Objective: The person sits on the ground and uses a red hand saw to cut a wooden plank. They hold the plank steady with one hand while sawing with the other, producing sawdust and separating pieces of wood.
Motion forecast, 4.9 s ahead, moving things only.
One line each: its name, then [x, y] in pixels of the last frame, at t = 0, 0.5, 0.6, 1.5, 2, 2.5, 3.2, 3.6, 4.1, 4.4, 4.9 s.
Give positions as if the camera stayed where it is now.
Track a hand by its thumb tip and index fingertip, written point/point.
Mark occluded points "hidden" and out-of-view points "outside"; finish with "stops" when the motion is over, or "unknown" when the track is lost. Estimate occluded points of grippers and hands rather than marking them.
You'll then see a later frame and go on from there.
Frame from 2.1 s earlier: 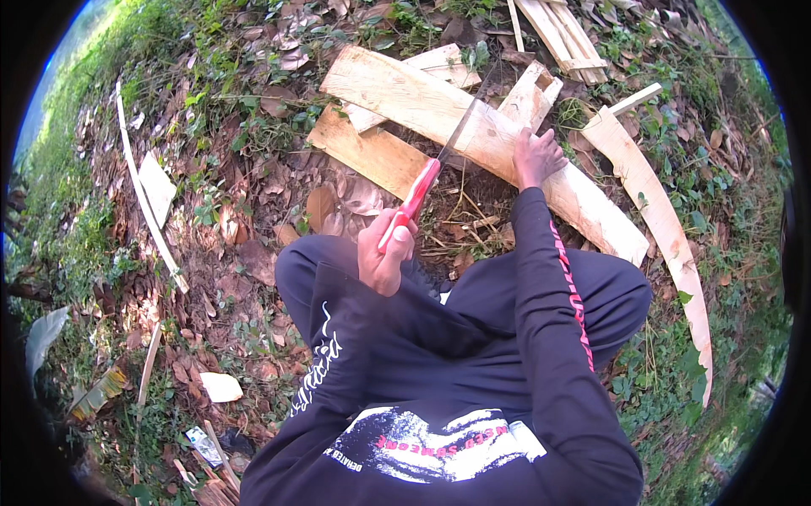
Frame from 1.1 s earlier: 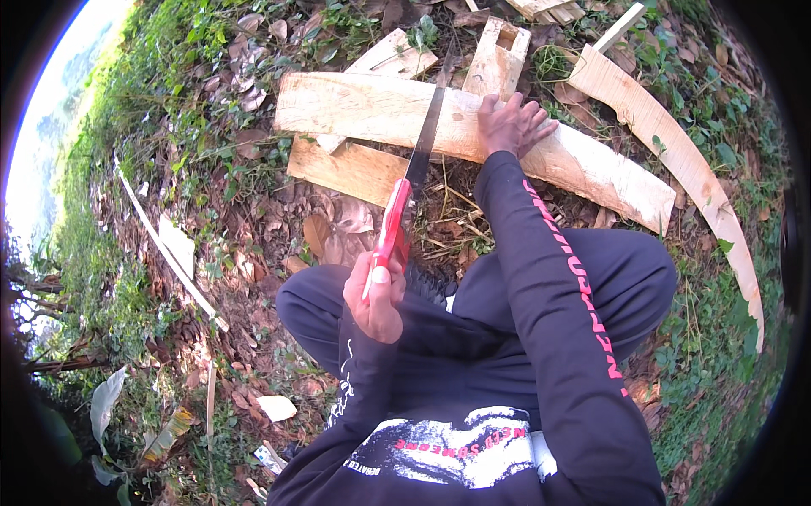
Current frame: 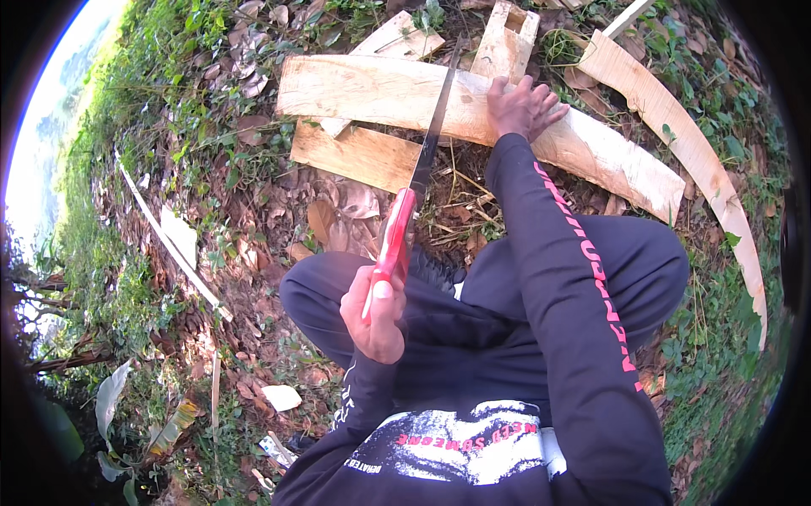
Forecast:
red-handled hand saw: [413, 187] [423, 185] [426, 158] [437, 202] [445, 172] [474, 105] [461, 146] [458, 135] [439, 167] [443, 124] [441, 145]
left hand: [382, 283]/[397, 283] [390, 279]/[402, 287] [392, 244]/[406, 259] [391, 298]/[407, 314] [400, 255]/[417, 280] [438, 154]/[449, 187] [425, 215]/[435, 246] [425, 207]/[436, 239] [396, 241]/[411, 268] [425, 175]/[429, 199] [421, 212]/[426, 230]

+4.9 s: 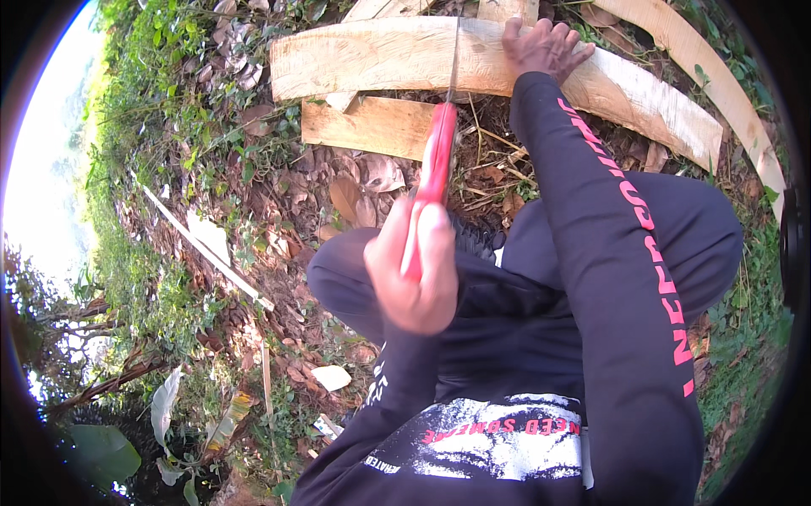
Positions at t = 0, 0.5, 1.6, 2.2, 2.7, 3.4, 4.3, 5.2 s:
red-handled hand saw: [445, 116] [414, 182] [425, 68] [449, 170] [453, 129] [462, 77] [394, 160] [292, 185]
left hand: [429, 206]/[440, 224] [387, 296]/[404, 298] [421, 124]/[428, 155] [421, 281]/[435, 282] [418, 213]/[436, 246] [447, 169]/[461, 188] [384, 281]/[400, 294] [315, 328]/[348, 271]
right hand: [517, 19]/[545, 28] [510, 22]/[541, 31] [509, 19]/[538, 28] [521, 17]/[547, 28] [522, 12]/[545, 25] [525, 6]/[545, 21] [507, 12]/[536, 24] [497, 29]/[527, 37]

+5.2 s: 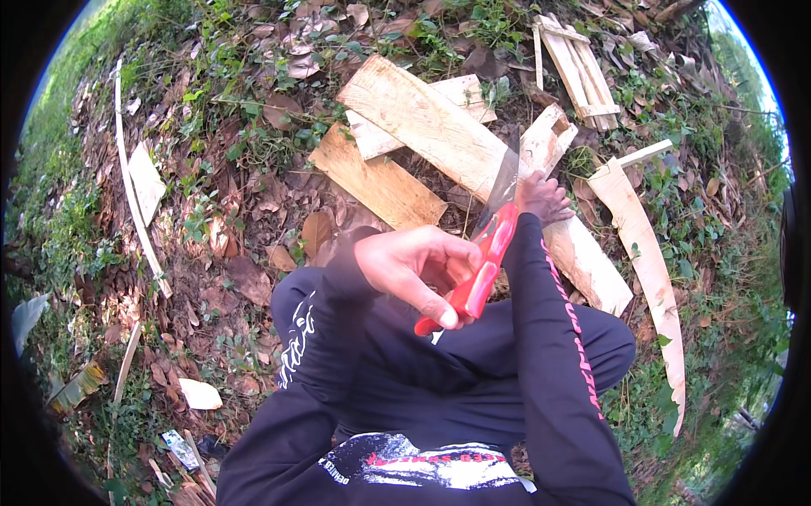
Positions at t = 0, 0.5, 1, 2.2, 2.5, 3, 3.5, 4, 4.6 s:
red-handled hand saw: [494, 218] [481, 228] [473, 240] [472, 239] [470, 238] [465, 236] [432, 201] [436, 200] [465, 171]
left hand: [449, 332]/[489, 293] [480, 296]/[446, 313] [460, 319]/[435, 323] [455, 325]/[426, 319] [451, 326]/[425, 319] [436, 315]/[417, 308] [381, 245]/[390, 259] [397, 242]/[393, 256] [327, 197]/[405, 176]

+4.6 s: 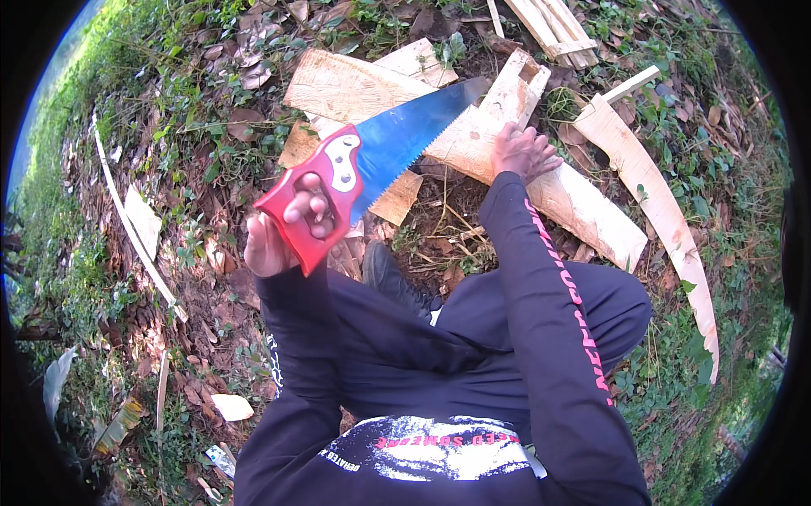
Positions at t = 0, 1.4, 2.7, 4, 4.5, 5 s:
red-handled hand saw: [374, 152] [423, 141] [480, 125] [463, 160] [468, 148] [466, 143]
left hand: [234, 220]/[311, 176] [396, 179]/[396, 226] [465, 152]/[459, 189] [443, 197]/[438, 234] [450, 180]/[441, 215] [448, 174]/[442, 205]
right hand: [513, 123]/[529, 135] [523, 120]/[532, 132] [528, 115]/[533, 130] [527, 117]/[536, 130] stops

